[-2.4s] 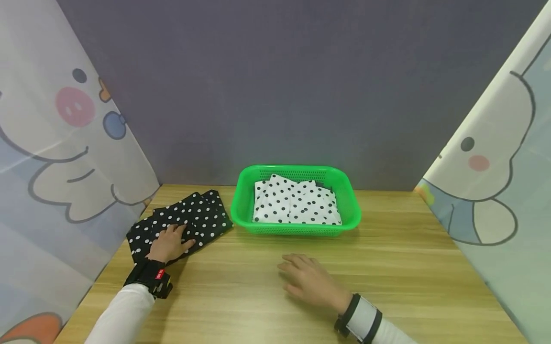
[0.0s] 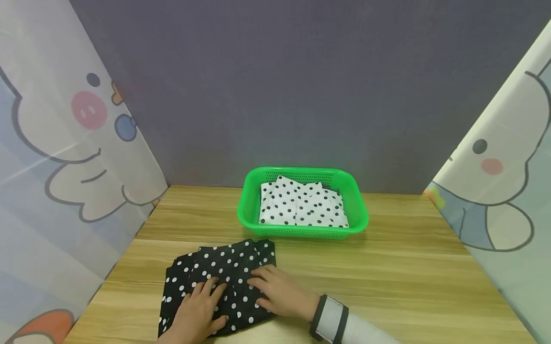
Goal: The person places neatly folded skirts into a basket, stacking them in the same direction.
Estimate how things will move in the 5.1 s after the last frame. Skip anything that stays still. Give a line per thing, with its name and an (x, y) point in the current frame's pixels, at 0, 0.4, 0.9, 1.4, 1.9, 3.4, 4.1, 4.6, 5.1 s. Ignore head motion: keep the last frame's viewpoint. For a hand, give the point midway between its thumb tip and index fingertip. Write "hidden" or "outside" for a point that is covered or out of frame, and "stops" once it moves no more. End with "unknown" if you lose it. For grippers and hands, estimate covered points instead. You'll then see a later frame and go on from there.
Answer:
folded black polka-dot skirt: (220, 285) (235, 284) (258, 283) (282, 282) (297, 281) (301, 281) (303, 280) (303, 281) (302, 285)
left hand: (224, 310) (238, 307) (253, 302) (261, 301) (277, 298) (258, 276) (259, 277) (261, 277) (256, 281)
right hand: (249, 298) (264, 298) (288, 298) (314, 298) (331, 298) (347, 278) stops

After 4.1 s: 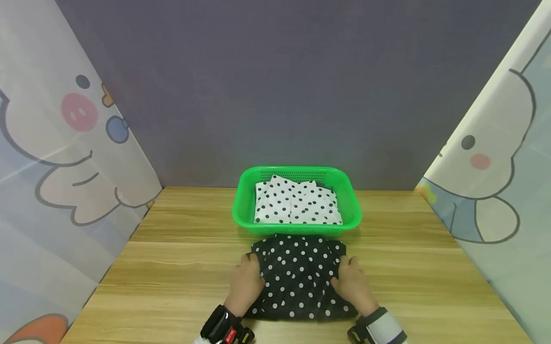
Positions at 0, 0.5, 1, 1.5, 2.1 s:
right hand: (342, 275) (340, 276) (341, 278) (347, 274) (349, 267)

